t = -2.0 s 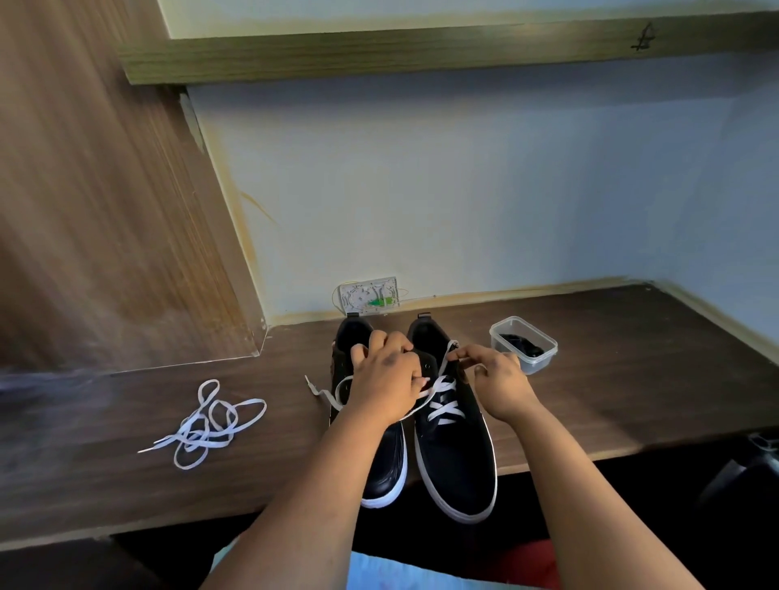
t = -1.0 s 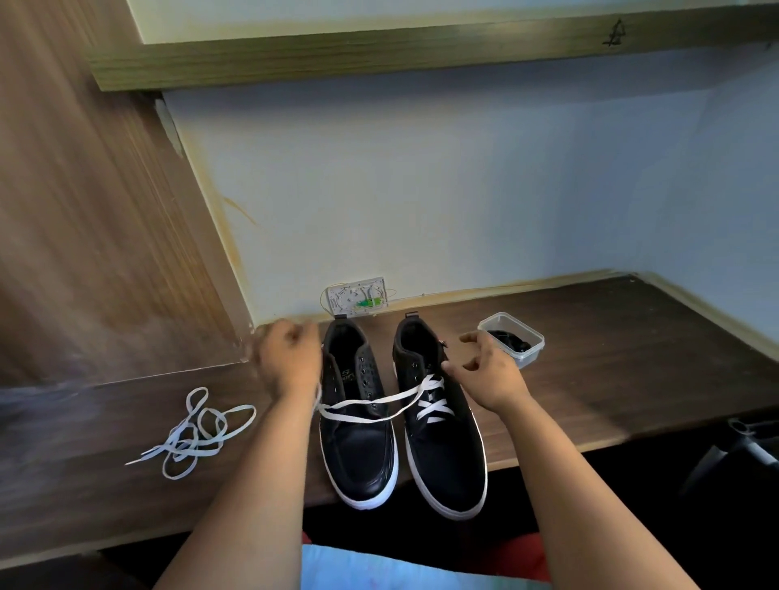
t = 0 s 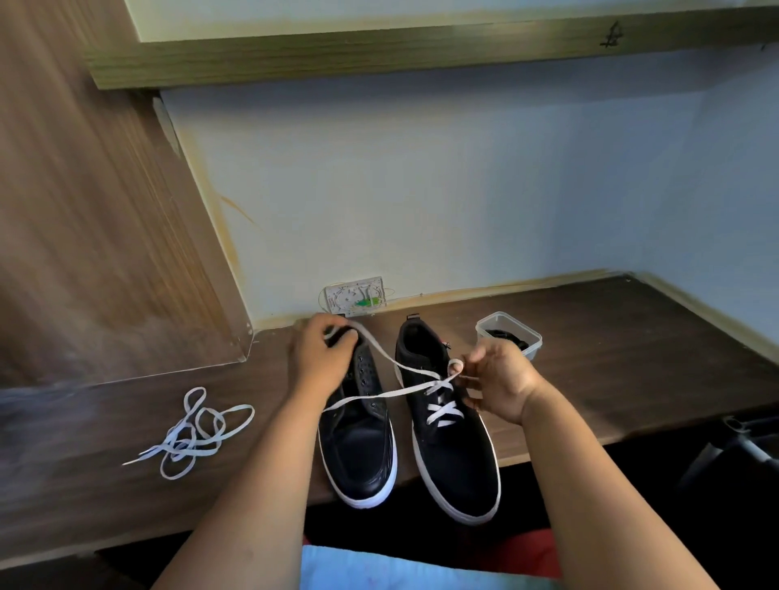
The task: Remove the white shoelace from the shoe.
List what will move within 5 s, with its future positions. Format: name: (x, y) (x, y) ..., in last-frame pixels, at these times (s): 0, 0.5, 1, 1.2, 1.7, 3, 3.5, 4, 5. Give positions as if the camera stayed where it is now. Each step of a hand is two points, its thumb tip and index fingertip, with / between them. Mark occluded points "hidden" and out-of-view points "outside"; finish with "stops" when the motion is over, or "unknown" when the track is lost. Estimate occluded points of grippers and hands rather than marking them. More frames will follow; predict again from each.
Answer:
white shoelace: (399, 387) (430, 369) (416, 369) (415, 392) (411, 383) (381, 391) (460, 412) (394, 431) (437, 391)
black sneaker with white sole: (448, 427) (444, 425) (435, 412) (434, 414) (434, 416) (432, 417) stops
left hand: (354, 326)/(351, 323) (432, 375)/(426, 368) (397, 369)/(409, 368) (397, 360)/(410, 352) (419, 351)/(421, 358) (330, 333)/(329, 325) (411, 354)/(389, 375) (386, 372)/(393, 380) (387, 363)/(372, 381)
right hand: (467, 361)/(468, 364) (440, 345)/(432, 351) (424, 340)/(412, 335) (411, 354)/(396, 361) (446, 362)/(426, 349) (417, 383)/(421, 381) (495, 303)/(504, 329) (408, 379)/(408, 381) (475, 322)/(470, 327)

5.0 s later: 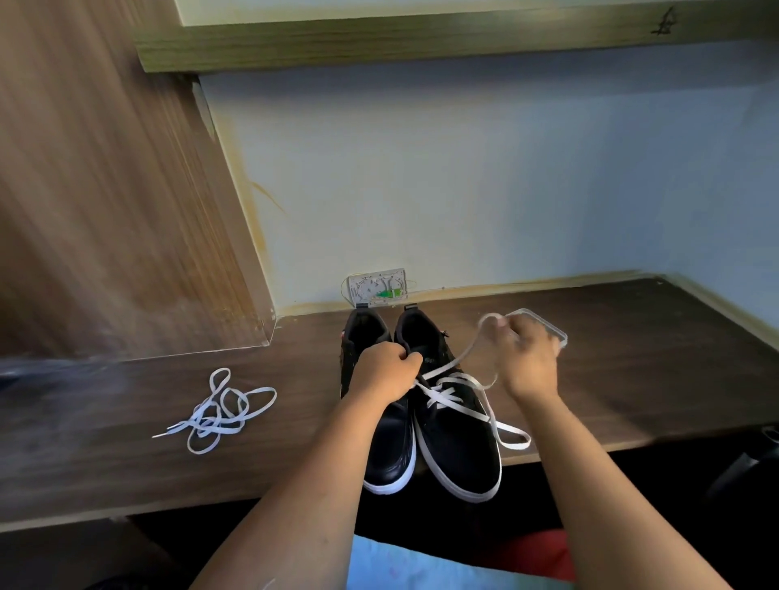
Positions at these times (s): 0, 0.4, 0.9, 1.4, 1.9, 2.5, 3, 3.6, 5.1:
white shoelace: (460, 384) (464, 386) (451, 386) (436, 395) (460, 400) (460, 402) (423, 383) (423, 382) (444, 391)
left hand: (411, 354)/(395, 370) (415, 359)/(404, 378) (390, 298)/(405, 311) (419, 356)/(400, 312) (448, 374)/(445, 373) (454, 371)/(447, 363) (374, 300)/(379, 322) (387, 303)/(389, 300) (410, 324)/(414, 337)
right hand: (503, 318)/(497, 322) (508, 317)/(497, 325) (467, 313)/(462, 307) (455, 366)/(437, 358) (470, 369)/(453, 356) (475, 363)/(455, 353) (476, 359)/(454, 351) (468, 356)/(457, 353) (531, 311)/(536, 318)

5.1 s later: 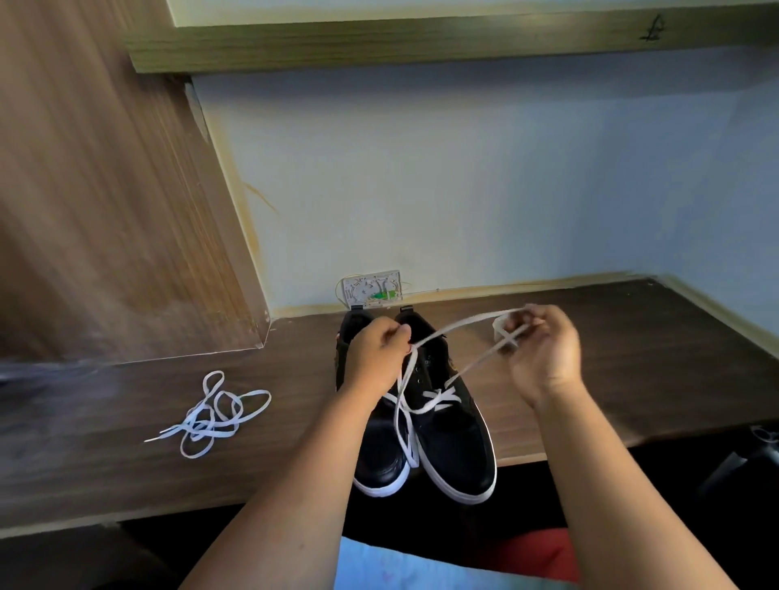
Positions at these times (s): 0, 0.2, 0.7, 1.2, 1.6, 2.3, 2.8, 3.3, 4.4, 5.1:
white shoelace: (438, 393) (451, 386) (442, 412) (451, 374) (470, 396) (446, 396) (430, 402) (429, 392) (449, 382) (428, 400)
left hand: (404, 326)/(408, 339) (407, 339)/(400, 342) (442, 382)/(438, 392) (400, 304)/(401, 348) (434, 384)/(408, 404) (429, 386)/(430, 395) (429, 373)/(432, 375) (415, 393)/(410, 370) (425, 358)/(428, 360) (379, 372)/(397, 378)
right hand: (524, 312)/(529, 319) (551, 313)/(548, 325) (441, 403)/(426, 390) (523, 301)/(522, 336) (493, 317)/(487, 296) (461, 379)/(443, 373) (431, 403)/(421, 393) (428, 381)/(416, 378) (436, 351)/(427, 338) (453, 356)/(435, 351)

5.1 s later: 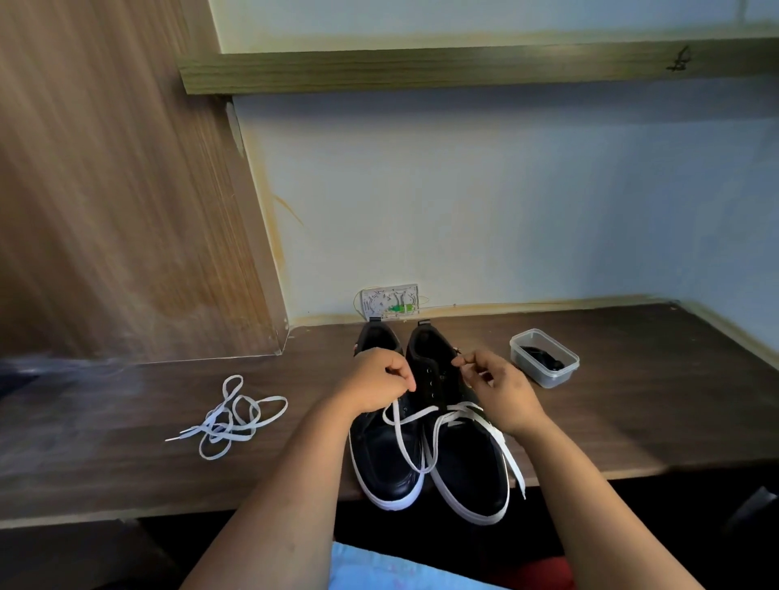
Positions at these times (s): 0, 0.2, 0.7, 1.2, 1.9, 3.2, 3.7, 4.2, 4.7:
white shoelace: (446, 415) (441, 420) (408, 413) (442, 420) (445, 422) (435, 415) (441, 418) (442, 416) (445, 406)
left hand: (397, 384)/(415, 391) (442, 396)/(431, 398) (351, 325)/(350, 334) (433, 408)/(430, 403) (435, 376)/(438, 350) (378, 347)/(371, 359) (451, 360)/(446, 379) (438, 327)/(453, 337) (441, 351)/(452, 368)
right hand: (471, 372)/(453, 366) (476, 382)/(442, 363) (483, 384)/(451, 366) (489, 389)/(450, 368) (473, 404)/(480, 411) (470, 410)/(455, 405) (461, 403)/(453, 403) (485, 398)/(464, 398) (463, 391)/(450, 388)

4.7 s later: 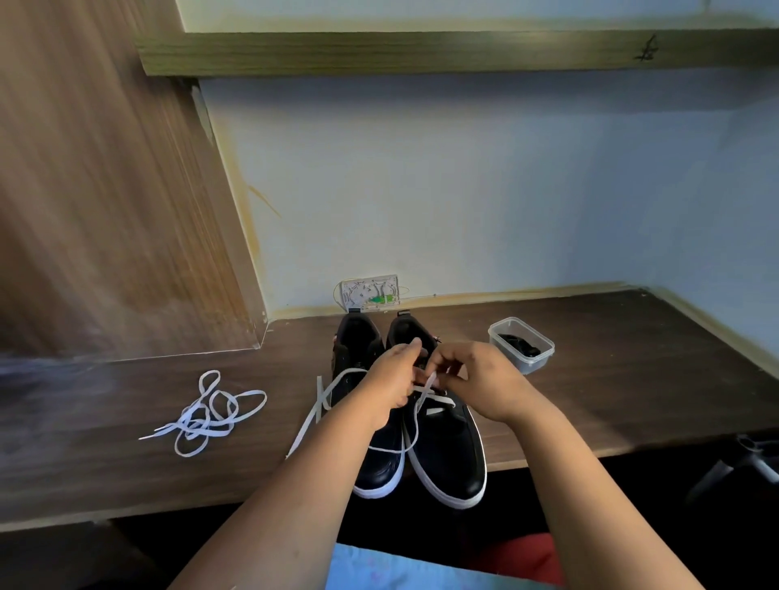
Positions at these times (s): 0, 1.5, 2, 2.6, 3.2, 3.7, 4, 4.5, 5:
white shoelace: (422, 394) (403, 395) (421, 395) (381, 424) (497, 397) (454, 384) (435, 430) (412, 411) (458, 393)
left hand: (419, 341)/(430, 357) (396, 313)/(454, 361) (391, 306)/(449, 342) (384, 324)/(366, 360) (418, 397)/(405, 420) (403, 401)/(406, 409) stops
right hand: (440, 379)/(427, 377) (442, 332)/(432, 332) (439, 346)/(436, 348) (425, 392)/(438, 402) (476, 342)/(491, 360) (477, 350)/(473, 364) (409, 403)/(412, 399) (412, 406)/(407, 400) (499, 360)/(483, 329)

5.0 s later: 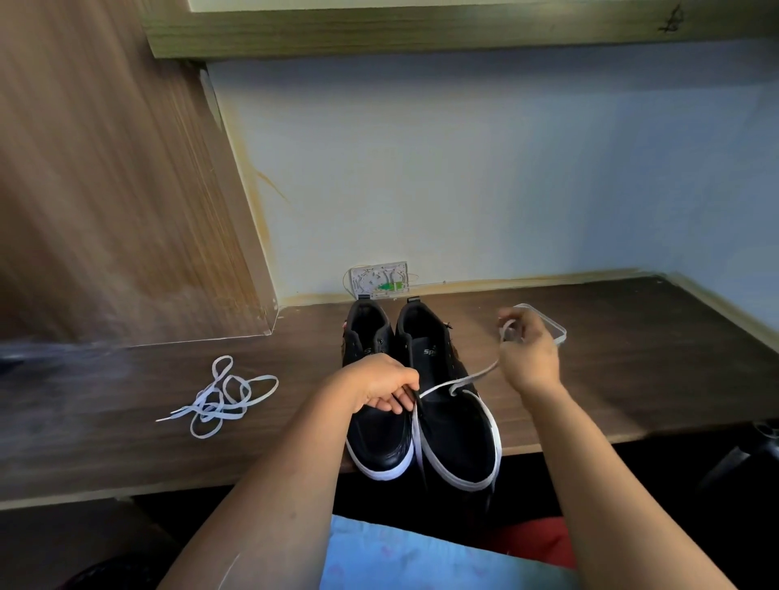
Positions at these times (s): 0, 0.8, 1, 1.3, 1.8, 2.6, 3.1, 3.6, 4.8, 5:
white shoelace: (469, 378) (428, 374) (492, 352) (438, 373) (411, 372) (424, 406) (423, 379) (443, 382) (420, 365) (433, 381)
left hand: (414, 385)/(416, 393) (415, 384)/(420, 395) (417, 387)/(416, 400) (443, 325)/(453, 320) (390, 335)/(355, 315) (441, 338)/(436, 361) (420, 314)/(408, 327) (447, 366)/(461, 372) (425, 362)/(444, 341) (439, 356)/(450, 364)
right hand: (510, 346)/(495, 314) (440, 356)/(437, 356) (515, 305)/(514, 309) (434, 313)/(437, 300) (468, 396)/(475, 390) (434, 381)/(435, 376) (440, 376)/(438, 353) (427, 335)/(423, 311) (437, 321)/(441, 350) (433, 337)/(440, 328)

